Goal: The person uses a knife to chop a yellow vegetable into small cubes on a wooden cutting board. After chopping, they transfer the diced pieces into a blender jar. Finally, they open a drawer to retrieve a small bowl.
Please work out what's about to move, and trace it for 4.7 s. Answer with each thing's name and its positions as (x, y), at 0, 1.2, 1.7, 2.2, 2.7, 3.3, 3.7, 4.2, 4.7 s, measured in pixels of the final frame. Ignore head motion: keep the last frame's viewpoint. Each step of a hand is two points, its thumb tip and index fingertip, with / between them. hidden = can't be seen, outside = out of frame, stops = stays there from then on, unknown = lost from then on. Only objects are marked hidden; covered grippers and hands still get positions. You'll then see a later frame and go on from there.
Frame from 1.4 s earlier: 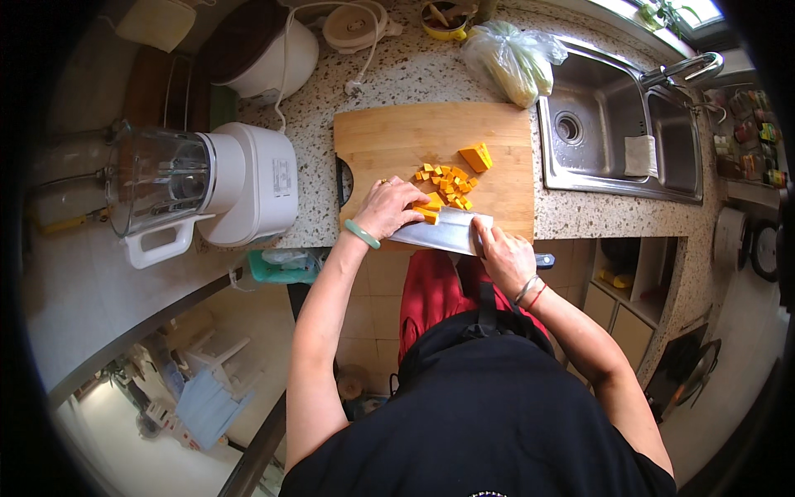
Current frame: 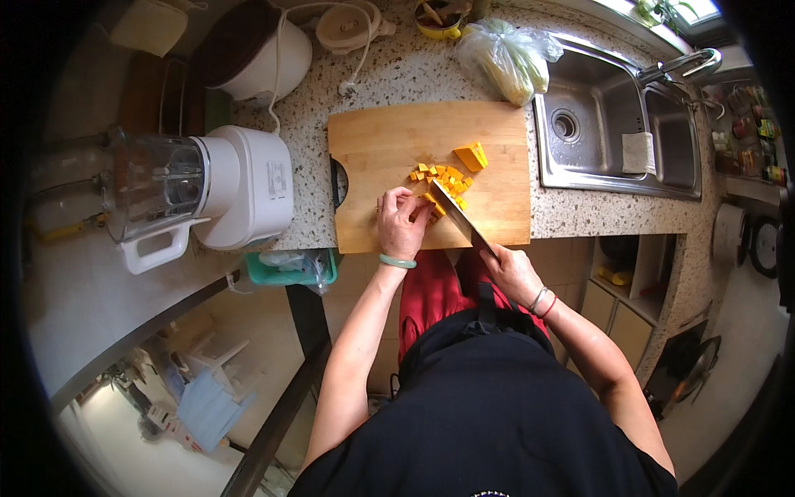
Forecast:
steel cleaver with black handle: (462, 220) (454, 220) (455, 209) (467, 219) (467, 230) (456, 234) (473, 243) (459, 215) (445, 213)
bunch of yellow pumpkin strips: (430, 205) (427, 206) (426, 208) (429, 205) (412, 199) (413, 202) (406, 204) stops
left hand: (428, 207)/(422, 203) (423, 207)/(418, 205) (422, 201)/(417, 199) (422, 213)/(427, 196) (415, 211)/(406, 191) (417, 219)/(410, 211) (407, 221)/(397, 194) stops
right hand: (483, 253)/(483, 253) (471, 251)/(478, 258) (471, 238)/(480, 249) (492, 248)/(496, 244) (495, 254)/(496, 240) (498, 247)/(485, 221) (507, 260)/(502, 243) (477, 247)/(480, 249) (472, 241)/(474, 242)

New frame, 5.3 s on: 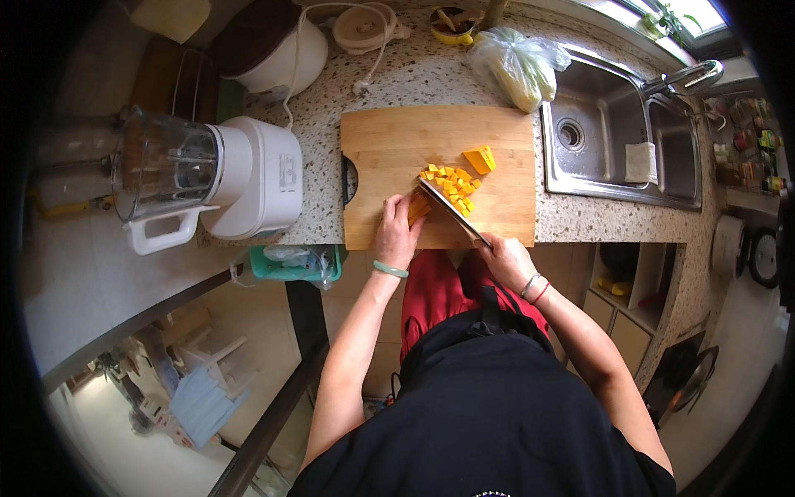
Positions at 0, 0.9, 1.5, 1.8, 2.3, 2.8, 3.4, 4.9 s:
right hand: (478, 244)/(479, 240) (483, 247)/(489, 249) (470, 239)/(482, 246) (466, 238)/(475, 244) (475, 243)/(482, 246) (473, 241)/(484, 248) (466, 235)/(476, 241) (464, 238)/(474, 243)

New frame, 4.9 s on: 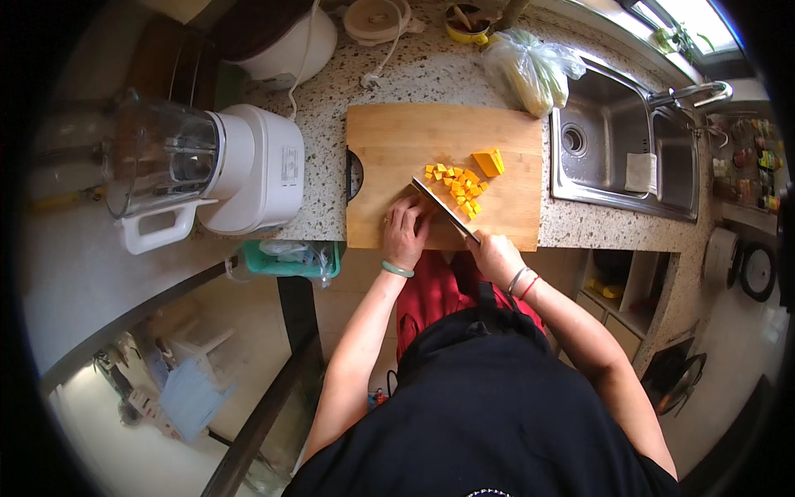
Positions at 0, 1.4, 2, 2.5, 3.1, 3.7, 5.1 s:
steel cleaver with black handle: (446, 211) (444, 217) (446, 211) (448, 222) (440, 218) (448, 203) (496, 225)
pile of diced pumpkin cubes: (460, 185) (460, 185) (460, 185) (460, 185) (460, 185) (451, 191) (474, 195)
left hand: (427, 216)/(421, 204) (425, 215)/(421, 206) (421, 214)/(418, 206) (414, 210)/(412, 207) (414, 212)/(412, 210) (408, 203)/(404, 192) (438, 190)/(430, 169)
right hand: (467, 240)/(476, 246) (469, 246)/(481, 255) (468, 238)/(476, 244) (471, 251)/(481, 256) (459, 247)/(471, 257) (474, 241)/(480, 237) (513, 259)/(511, 247)

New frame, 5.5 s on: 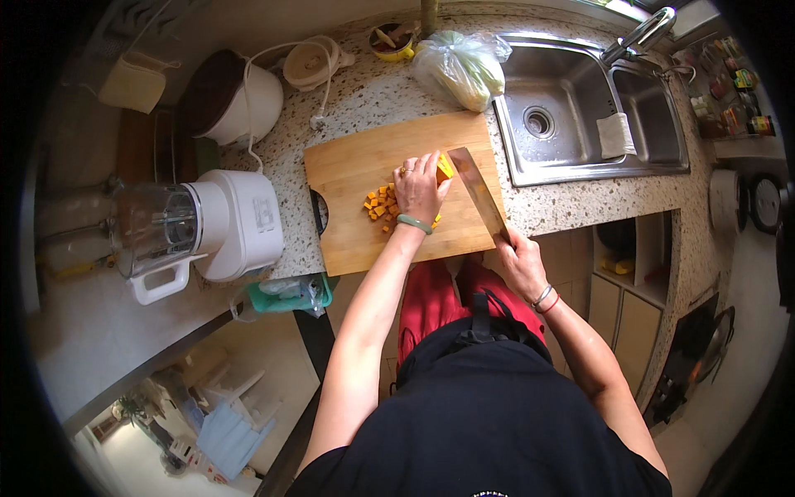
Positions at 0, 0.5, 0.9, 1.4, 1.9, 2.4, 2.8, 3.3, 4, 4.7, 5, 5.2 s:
steel cleaver with black handle: (482, 199) (426, 222) (413, 224) (422, 223) (414, 223) (415, 236) (410, 235) (403, 226) (405, 237) (404, 238) (399, 240) (393, 231)
thick yellow pumpkin slab: (443, 168) (358, 221) (377, 235) (391, 226) (384, 226) (387, 229) (386, 232) (381, 235) (380, 236) (380, 239) (381, 233) (382, 229)
small yellow pumpkin slab: (436, 173) (391, 168) stops
pile of diced pumpkin cubes: (386, 205) (386, 205) (407, 202) stops
left hand: (448, 180)/(436, 152) (371, 223)/(346, 203) (390, 238)/(365, 215) (400, 234)/(384, 214) (390, 234)/(380, 226) (388, 234)/(381, 235) (390, 235)/(383, 236) (384, 242)/(377, 238) (381, 237)/(378, 237) (383, 240)/(378, 241) (379, 238)/(375, 239) (378, 236)/(373, 237)
right hand: (498, 238)/(496, 232) (453, 256)/(454, 254) (438, 252)/(442, 252) (448, 249)/(453, 248) (445, 249)/(449, 246) (443, 258)/(449, 254) (440, 257)/(450, 257) (432, 249)/(440, 249) (432, 261)/(445, 264) (430, 262)/(441, 265) (424, 259)/(437, 264) (423, 252)/(438, 255)

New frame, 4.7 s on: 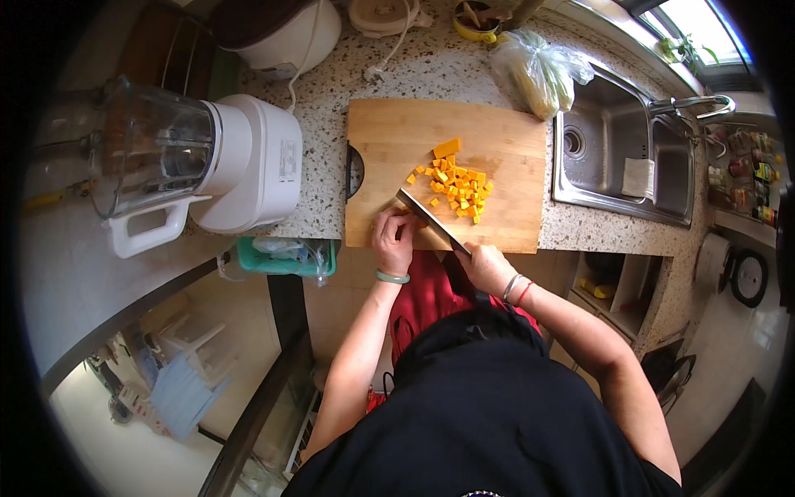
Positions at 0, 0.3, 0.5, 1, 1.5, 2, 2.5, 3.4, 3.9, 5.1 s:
steel cleaver with black handle: (434, 222) (427, 222) (425, 212) (456, 229) (459, 231) (455, 233) (469, 236) (471, 219) (436, 238) (459, 214)
thick yellow pumpkin slab: (414, 219) (416, 213) (417, 209) (439, 207) (438, 206) (420, 193) (413, 209) (418, 199) (379, 196) (423, 208)
left hand: (410, 220)/(407, 219) (406, 216)/(403, 216) (406, 214)/(401, 214) (395, 206)/(391, 196) (438, 214)/(437, 197) (419, 202)/(421, 185) (412, 216)/(416, 197) (418, 210)/(420, 192) (383, 204)/(374, 187) (429, 215)/(416, 205)
right hand: (457, 253)/(464, 258) (450, 249)/(460, 255) (453, 241)/(464, 247) (494, 246)/(491, 220) (494, 245)/(487, 218) (494, 249)/(489, 226) (502, 262)/(499, 242) (491, 256)/(488, 252) (460, 268)/(460, 268) (487, 249)/(487, 242)

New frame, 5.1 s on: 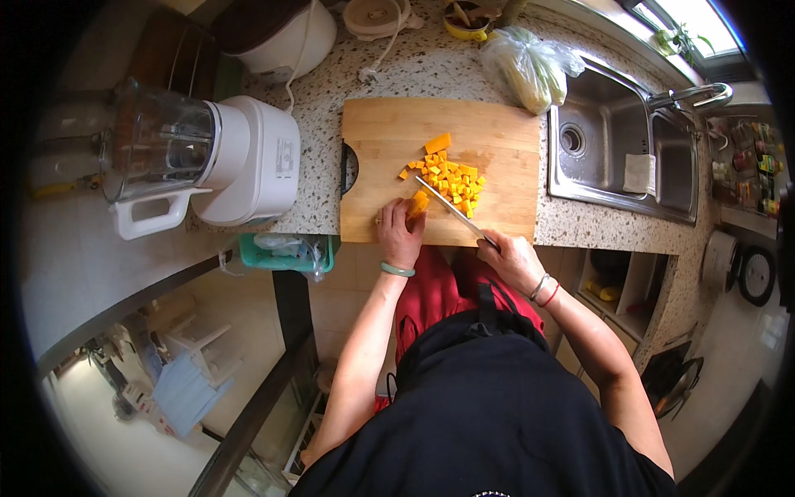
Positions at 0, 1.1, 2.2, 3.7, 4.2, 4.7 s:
steel cleaver with black handle: (452, 209) (454, 219) (445, 207) (442, 204) (439, 217) (432, 216)
left hand: (424, 211)/(410, 201) (422, 209)/(413, 204) (415, 208)/(404, 200) (407, 207)/(402, 203) stops
right hand: (481, 243)/(481, 237) (480, 245)/(482, 240) (474, 239)/(478, 236) (469, 236)/(478, 238) (468, 245)/(480, 250) (458, 241)/(470, 244)

